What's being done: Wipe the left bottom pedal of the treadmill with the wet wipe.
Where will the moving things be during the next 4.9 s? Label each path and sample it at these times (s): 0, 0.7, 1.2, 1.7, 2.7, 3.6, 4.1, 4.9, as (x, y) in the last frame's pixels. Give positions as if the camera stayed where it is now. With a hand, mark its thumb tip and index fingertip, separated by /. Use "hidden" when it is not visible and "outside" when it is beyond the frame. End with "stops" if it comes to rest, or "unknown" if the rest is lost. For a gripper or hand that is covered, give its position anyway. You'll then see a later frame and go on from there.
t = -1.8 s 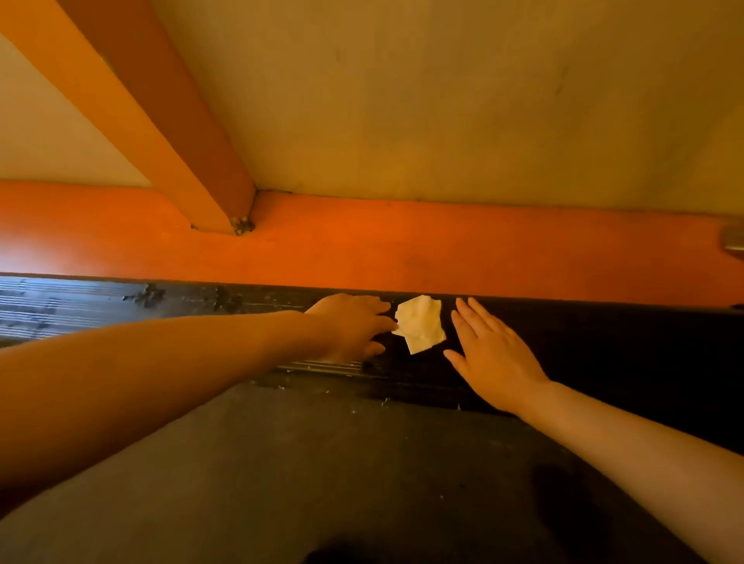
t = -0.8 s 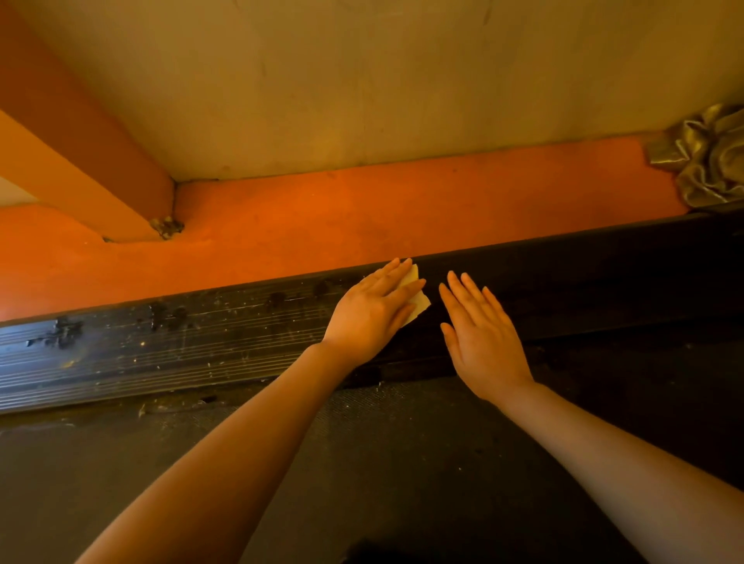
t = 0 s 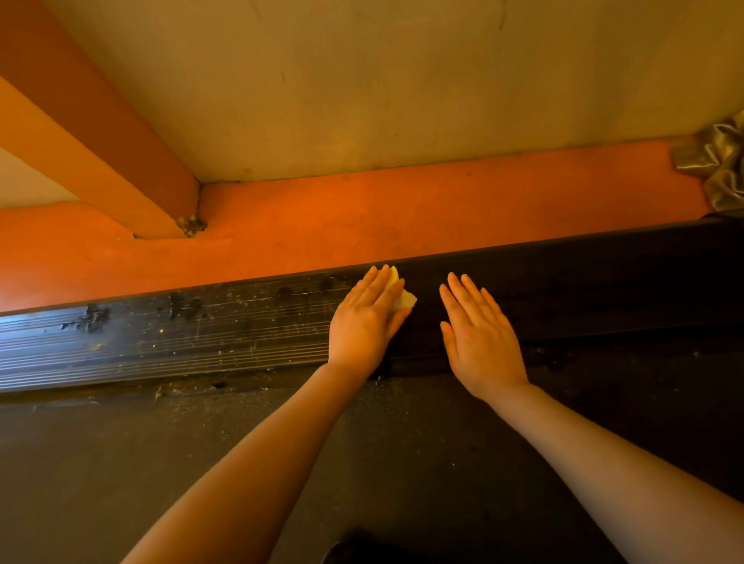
pale yellowish wet wipe: (393, 293) (390, 306) (384, 325) (393, 276) (371, 327) (357, 324) (351, 324) (340, 313)
left hand: (404, 310)/(396, 284) (398, 325)/(394, 293) (391, 348)/(387, 313) (401, 290)/(401, 251) (380, 347)/(375, 310) (367, 344)/(360, 303) (361, 339)/(354, 303) (351, 329)/(342, 291)
right hand: (442, 319)/(447, 288) (441, 318)/(447, 288) (430, 320)/(437, 286) (431, 323)/(438, 289) (403, 315)/(407, 279) (402, 314)/(406, 278) (401, 315)/(406, 279) (391, 319)/(396, 283)

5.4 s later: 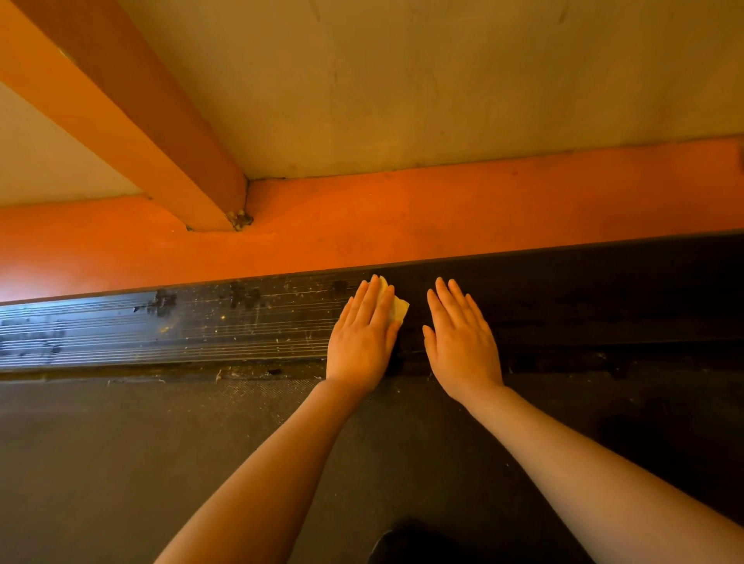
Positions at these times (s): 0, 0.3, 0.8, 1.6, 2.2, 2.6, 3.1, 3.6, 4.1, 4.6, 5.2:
pale yellowish wet wipe: (386, 303) (385, 308) (382, 285) (395, 279) (366, 278) (369, 314) (386, 333) (344, 330) (333, 295) (327, 284) (324, 327)
left hand: (395, 319)/(386, 282) (395, 324)/(385, 288) (390, 297)/(380, 260) (401, 294)/(400, 258) (371, 290)/(370, 256) (374, 333)/(370, 297) (391, 353)/(389, 318) (346, 344)/(344, 311) (340, 309)/(333, 275) (334, 295)/(326, 262) (329, 343)/(324, 310)
right hand: (425, 325)/(433, 291) (426, 326)/(434, 292) (427, 326)/(436, 293) (427, 328)/(436, 293) (412, 314)/(419, 280) (406, 310)/(411, 278) (417, 303)/(412, 273) (392, 310)/(399, 279) (359, 316)/(369, 285) stops

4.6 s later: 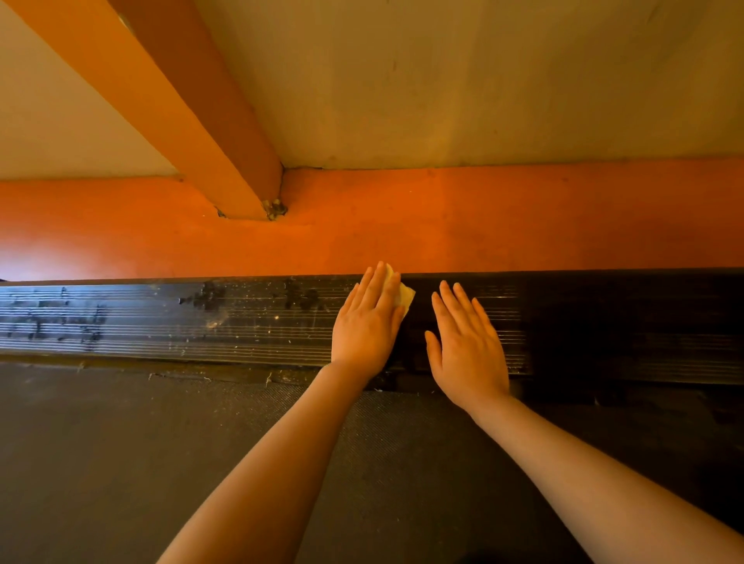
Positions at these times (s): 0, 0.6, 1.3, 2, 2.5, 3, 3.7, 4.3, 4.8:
pale yellowish wet wipe: (392, 291) (388, 337) (376, 325) (362, 303) (356, 311) (351, 331) (338, 320) (329, 297) (327, 323)
left hand: (400, 303)/(391, 267) (394, 355)/(387, 318) (385, 340)/(373, 308) (371, 312)/(359, 279) (365, 321)/(352, 288) (363, 341)/(346, 309) (349, 330)/(336, 299) (339, 305)/(327, 274) (339, 333)/(324, 301)

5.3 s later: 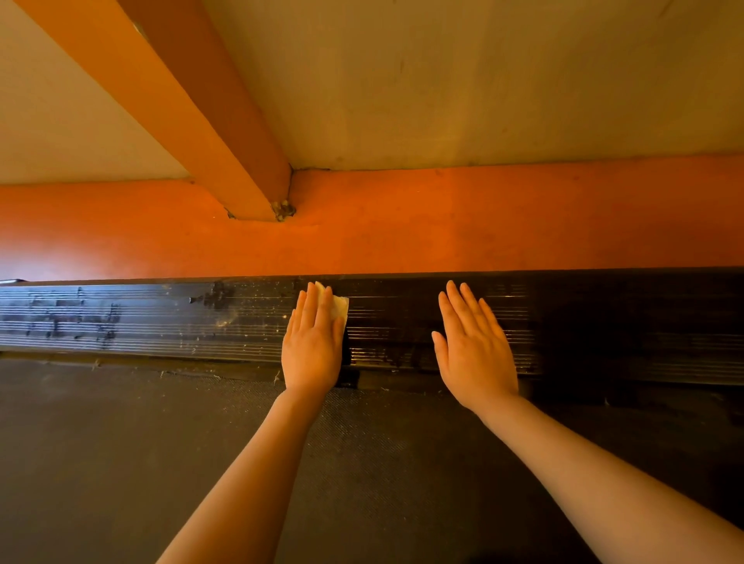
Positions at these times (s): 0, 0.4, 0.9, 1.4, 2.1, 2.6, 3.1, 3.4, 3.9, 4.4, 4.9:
pale yellowish wet wipe: (328, 306) (323, 319) (322, 322) (312, 305) (306, 328) (300, 315) (294, 305) (299, 302) (356, 287) (422, 286) (364, 289)
left hand: (337, 315)/(322, 286) (335, 328)/(319, 300) (334, 331)/(318, 304) (322, 314)/(307, 286) (315, 337)/(300, 308) (310, 323)/(295, 296) (303, 312)/(288, 284) (308, 306)/(293, 279) (368, 289)/(353, 262) (432, 287)/(435, 264) (370, 286)/(371, 266)

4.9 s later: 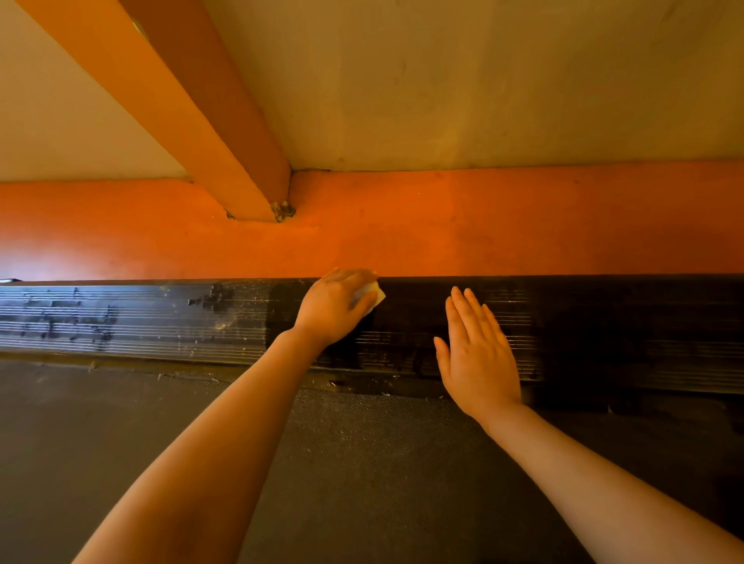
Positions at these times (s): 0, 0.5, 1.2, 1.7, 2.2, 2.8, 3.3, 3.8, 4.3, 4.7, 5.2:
pale yellowish wet wipe: (365, 293) (301, 294) (369, 350) (403, 357) (334, 354) (285, 323) (278, 327) stops
left hand: (372, 290)/(372, 269) (310, 287)/(306, 281) (373, 358)/(366, 321) (409, 375)/(411, 340) (340, 370)/(342, 335) (289, 329)/(281, 293) (241, 323)/(234, 299) (209, 341)/(201, 316) (216, 327)/(205, 301) (196, 316)/(192, 287) (197, 303)/(206, 275)
right hand: (438, 332)/(453, 301) (437, 332)/(453, 300) (438, 333)/(453, 301) (439, 334)/(453, 300) (437, 334)/(453, 301) (427, 333)/(441, 293) (297, 329)/(300, 286) (286, 325)/(290, 290) (289, 317)/(295, 283) (278, 317)/(283, 288) (285, 316)/(298, 287)

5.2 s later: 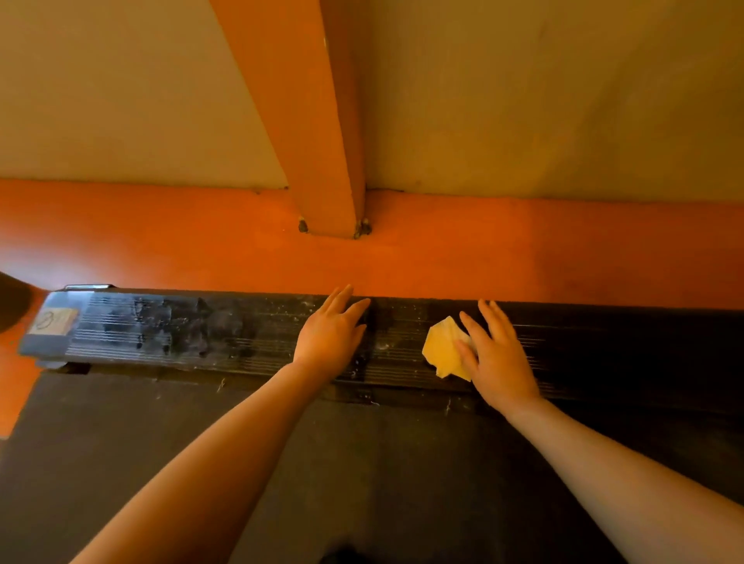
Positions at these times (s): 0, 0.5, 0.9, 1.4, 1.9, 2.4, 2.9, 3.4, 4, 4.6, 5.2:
pale yellowish wet wipe: (448, 348) (448, 348) (448, 348) (437, 345) (437, 351) (427, 337) (419, 338) (410, 351) (404, 327) (411, 313) (403, 304)
left hand: (364, 320)/(365, 292) (402, 340)/(420, 311) (444, 368)/(471, 347) (427, 369)/(445, 349) (429, 380)/(448, 349) (430, 359)/(435, 328) (422, 356)/(424, 324) (421, 371)/(418, 338) (423, 346)/(412, 307) (435, 334)/(421, 292) (424, 319)/(423, 292)
right hand: (460, 338)/(463, 309) (474, 354)/(481, 321) (489, 357)/(489, 328) (487, 351)/(482, 326) (477, 341)/(471, 315) (476, 342)/(472, 315) (455, 337)/(459, 310) stops

